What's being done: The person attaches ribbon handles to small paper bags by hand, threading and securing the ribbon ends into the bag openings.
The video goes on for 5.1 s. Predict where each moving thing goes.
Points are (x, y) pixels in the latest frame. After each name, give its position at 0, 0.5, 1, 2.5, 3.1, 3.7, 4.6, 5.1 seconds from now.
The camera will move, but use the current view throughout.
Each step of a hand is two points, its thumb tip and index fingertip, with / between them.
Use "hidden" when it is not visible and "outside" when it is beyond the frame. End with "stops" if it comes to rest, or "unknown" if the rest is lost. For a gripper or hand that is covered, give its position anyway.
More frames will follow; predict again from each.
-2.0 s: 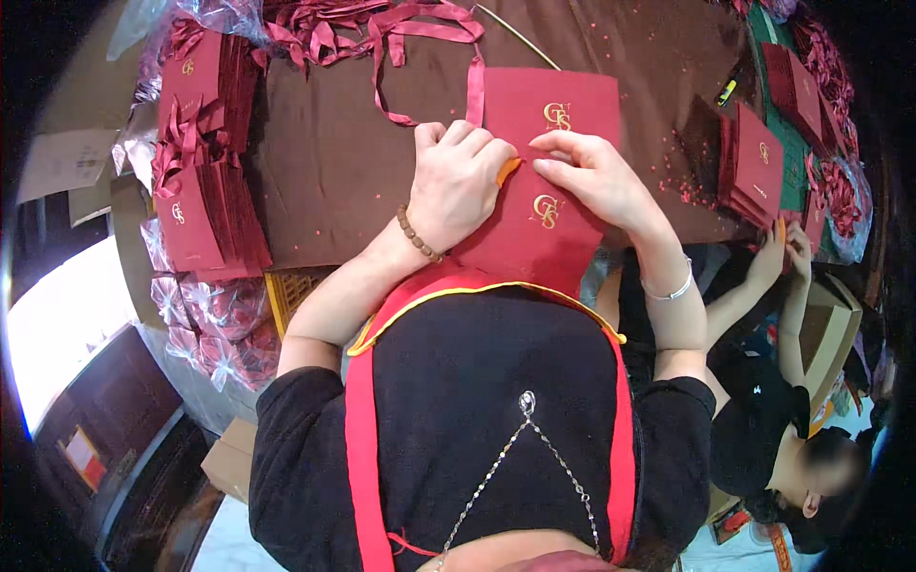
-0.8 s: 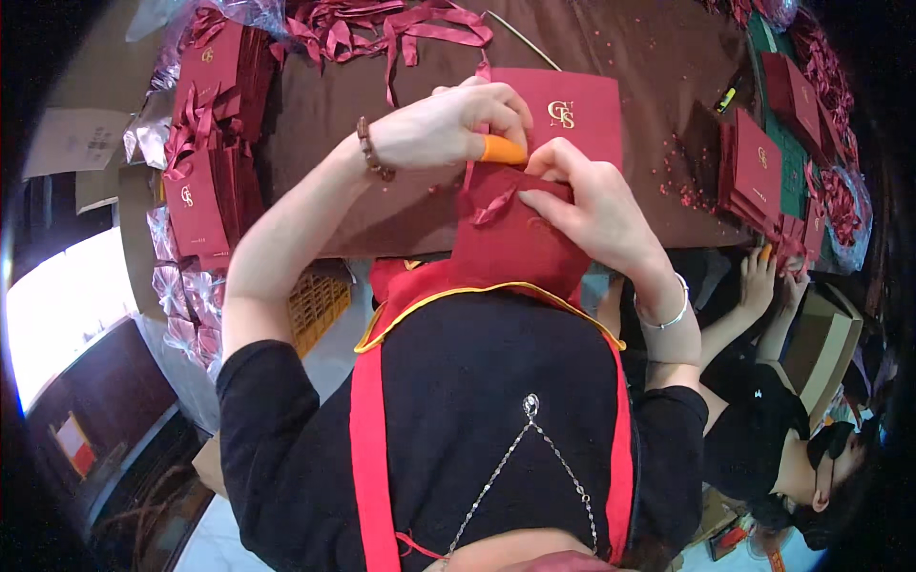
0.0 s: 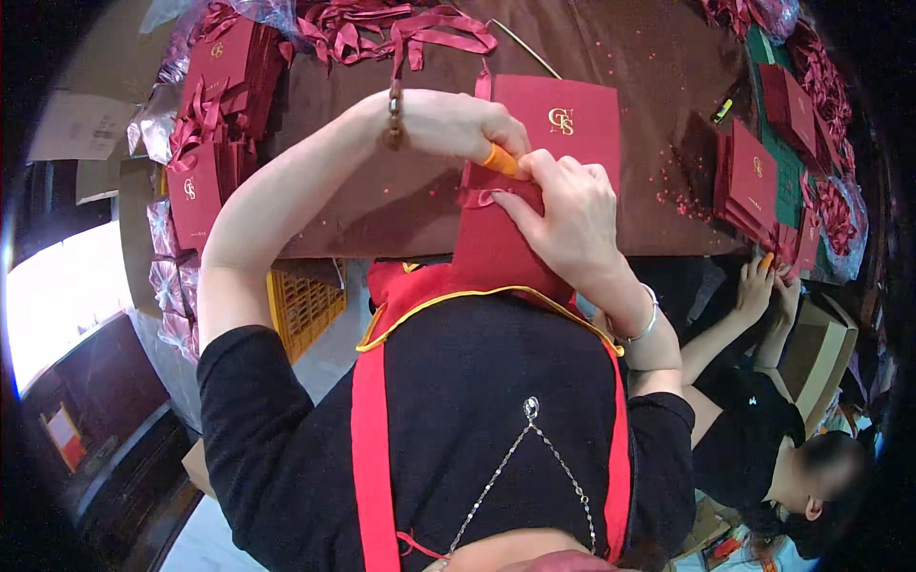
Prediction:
red paper bag with gold logo: (512, 229) (517, 227) (526, 237) (528, 239) (527, 242) (525, 249) (501, 240) (497, 238)
red satin ribbon: (478, 197) (504, 163) (512, 169) (527, 141) (526, 155) (521, 150) (513, 211) (505, 200)
left hand: (513, 174)/(517, 169) (539, 110)/(538, 111) (513, 159)/(541, 119) (517, 216)/(536, 203) (550, 212)/(554, 201) (552, 213)/(555, 211) (537, 193)/(528, 186) (539, 201)/(526, 205)
right hand: (499, 197)/(525, 176) (516, 200)/(533, 178) (586, 227)/(598, 197) (570, 218)/(577, 202) (573, 221)/(581, 201) (571, 223)/(579, 214) (541, 227)/(557, 212) (535, 221)/(558, 211)

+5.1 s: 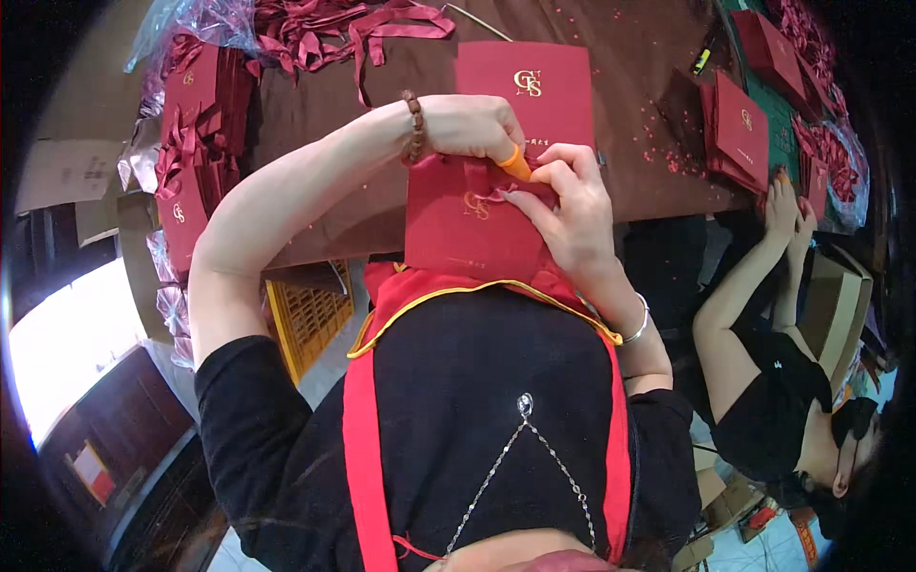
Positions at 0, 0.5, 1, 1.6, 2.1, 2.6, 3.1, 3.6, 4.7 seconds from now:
red paper bag with gold logo: (477, 217) (471, 219) (474, 219) (472, 207) (497, 189) (500, 210) (501, 210) (508, 217) (507, 221)
red satin ribbon: (479, 177) (469, 164) (497, 177) (529, 88) (461, 84) (503, 133) (507, 131) (497, 129) (529, 108)
red satin ribbon: (358, 71) (358, 71) (358, 71) (358, 71) (358, 71) (358, 73) (356, 75) (435, 96) (437, 89)
left hand: (514, 173)/(503, 180) (508, 113)/(503, 116) (538, 99)/(531, 107) (495, 138)/(531, 137) (455, 141)/(463, 132) (401, 123)/(406, 95) (368, 136)/(372, 119) (476, 199)/(482, 175) (478, 162)/(473, 156)
right hand: (513, 195)/(535, 180) (521, 213)/(530, 187) (515, 210)/(526, 181) (544, 209)/(579, 182) (545, 167)/(550, 143) (531, 164)/(536, 147) (528, 162)/(533, 144) (530, 158)/(522, 132) (519, 180)/(509, 151)

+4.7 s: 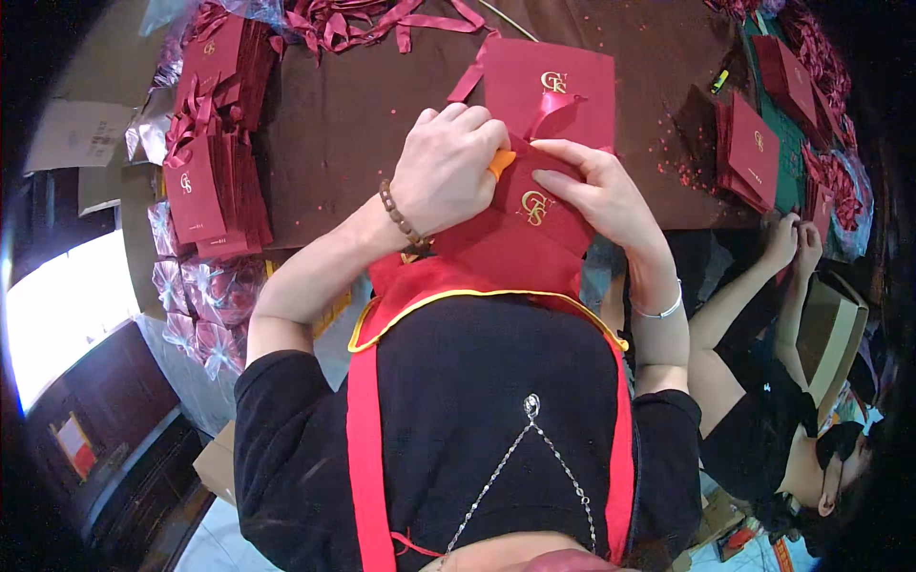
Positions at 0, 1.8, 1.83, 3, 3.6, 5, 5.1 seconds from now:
red paper bag with gold logo: (522, 217) (509, 223) (508, 224) (505, 221) (507, 225) (496, 235) (496, 235)
red satin ribbon: (554, 109) (529, 127) (530, 127) (526, 118) (578, 155) (560, 156) (559, 157)
red satin ribbon: (468, 80) (462, 173) (463, 178) hidden (520, 110) (515, 112) (513, 112)
left hand: (499, 157)/(495, 150) (495, 62)/(495, 58) (487, 50)/(489, 47) (492, 130)/(514, 73) (501, 155)/(510, 141) (523, 187)/(520, 168) (526, 193)/(520, 169)
right hand: (538, 178)/(528, 149) (519, 202)/(522, 180) (521, 199)/(526, 178) (535, 199)/(533, 163) (559, 203)/(562, 187) (547, 205)/(548, 185) (547, 206)/(548, 188)

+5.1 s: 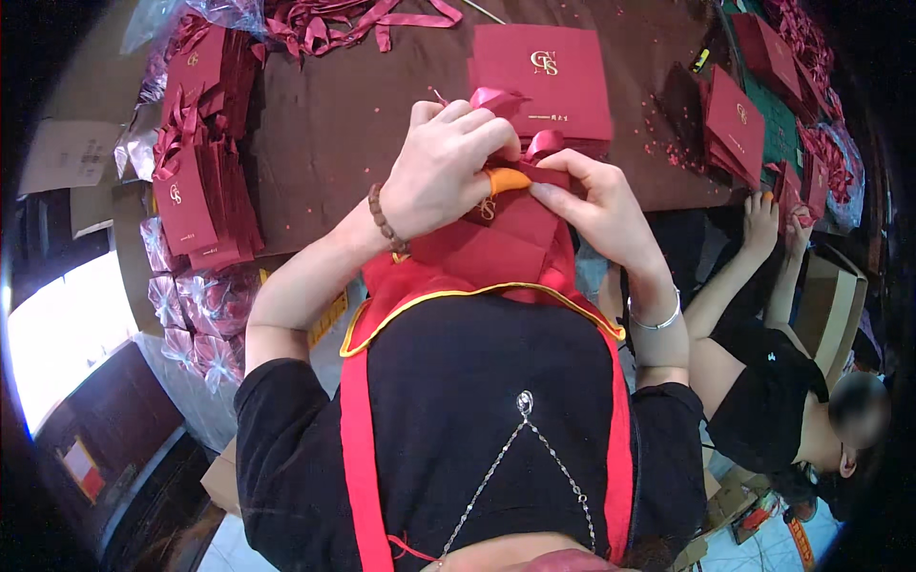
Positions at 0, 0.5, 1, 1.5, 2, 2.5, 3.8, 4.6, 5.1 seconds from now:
red paper bag with gold logo: (487, 226) (479, 225) (479, 218) (479, 211) (472, 219) (463, 155) (281, 169) stops
red paper bag with gold logo: (541, 77) (541, 77) (541, 77) (541, 77) (541, 77) (541, 77) (531, 82) (532, 102) (523, 158)
red satin ribbon: (544, 143) (538, 150) (544, 141) (542, 137) (527, 137) (525, 48) (284, 98) stops
red satin ribbon: (494, 100) (449, 197) (471, 230) (472, 224) (474, 197) (498, 93) (267, 133) stops
red satin ribbon: hidden hidden hidden hidden hidden (402, 14) (425, 4) (441, 63) (430, 97)
left hand: (513, 179)/(505, 155) (495, 173)/(498, 176) (498, 74)/(502, 97) (450, 96)/(463, 77) (501, 70)/(473, 74) (392, 124)/(421, 82) (428, 44)/(422, 37) (418, 131)/(417, 122) (393, 20)/(366, 28)
right hand: (535, 191)/(535, 173) (528, 197)/(526, 180) (532, 197)/(536, 180) (528, 191)/(531, 173) (520, 196)/(521, 168) (528, 149)/(538, 111) (542, 91)/(561, 24) (559, 77)/(576, 58) (547, 115)/(541, 99)

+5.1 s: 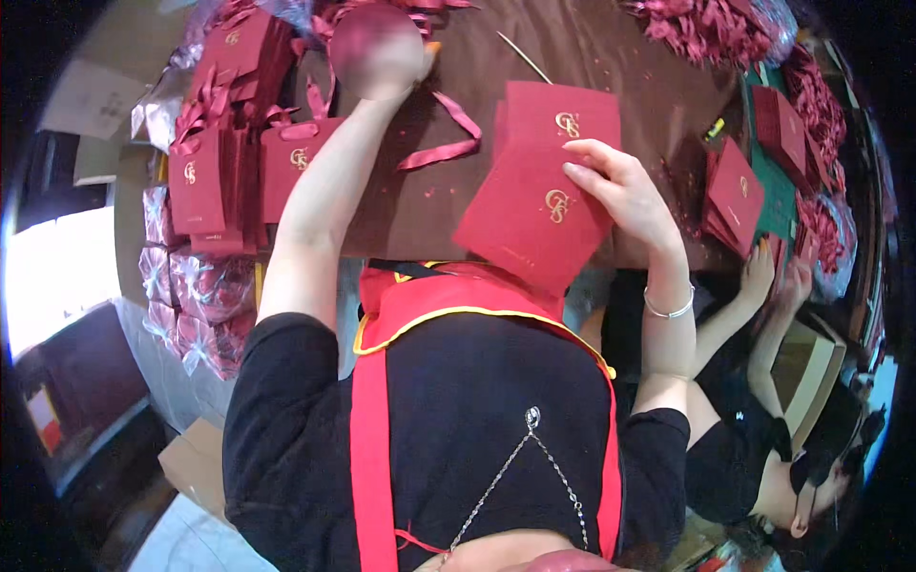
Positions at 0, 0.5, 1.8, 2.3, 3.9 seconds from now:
red paper bag with gold logo: (541, 212) (531, 244) (525, 254) (525, 257) (523, 261)
red satin ribbon: (461, 132) (458, 153) (423, 172) stops
left hand: (435, 43)/(407, 45) (471, 124)/(478, 111) (518, 207)/(514, 200) (519, 204)/(515, 198) (509, 223)/(509, 211)
right hand: (566, 170)/(562, 152) (560, 207)/(555, 191) (540, 217)/(537, 192) (538, 221)/(533, 198) (537, 230)/(526, 204)

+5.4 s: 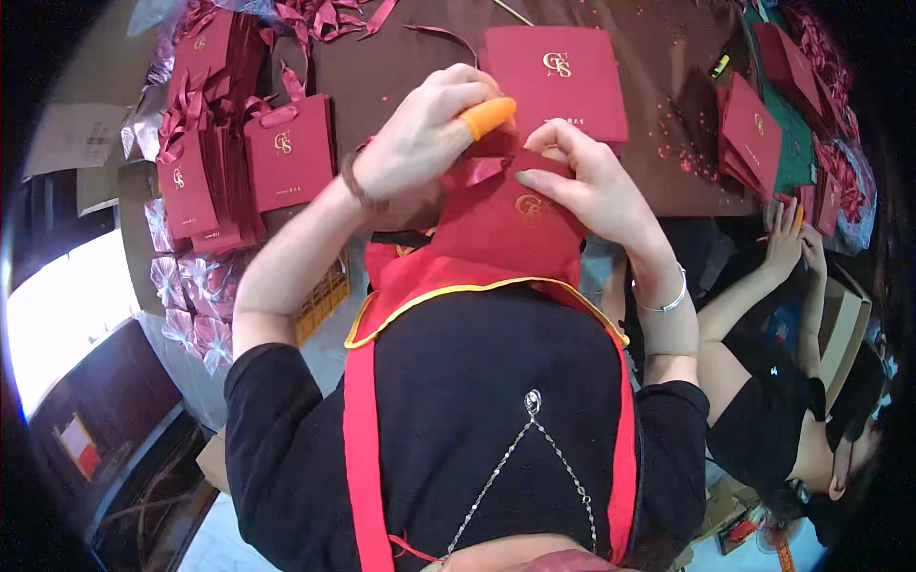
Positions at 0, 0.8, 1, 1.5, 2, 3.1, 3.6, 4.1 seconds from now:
red paper bag with gold logo: (512, 217) (507, 215) (505, 219) (516, 210) (525, 203) (519, 207) stops
red satin ribbon: (477, 169) (435, 185) (451, 180) (469, 166) (409, 156) (476, 144) (475, 145) (429, 171)
left hand: (495, 128)/(502, 122) (521, 115)/(536, 110) (493, 125)/(525, 94) (442, 184)/(453, 105) (288, 196)/(300, 159) (524, 192)/(521, 182) (528, 197)/(514, 190) (535, 201)/(525, 184)
right hand: (524, 175)/(527, 146) (511, 190)/(515, 161) (536, 191)/(547, 161) (579, 204)/(576, 180) (586, 193)/(582, 174) (560, 187)/(558, 168) stops

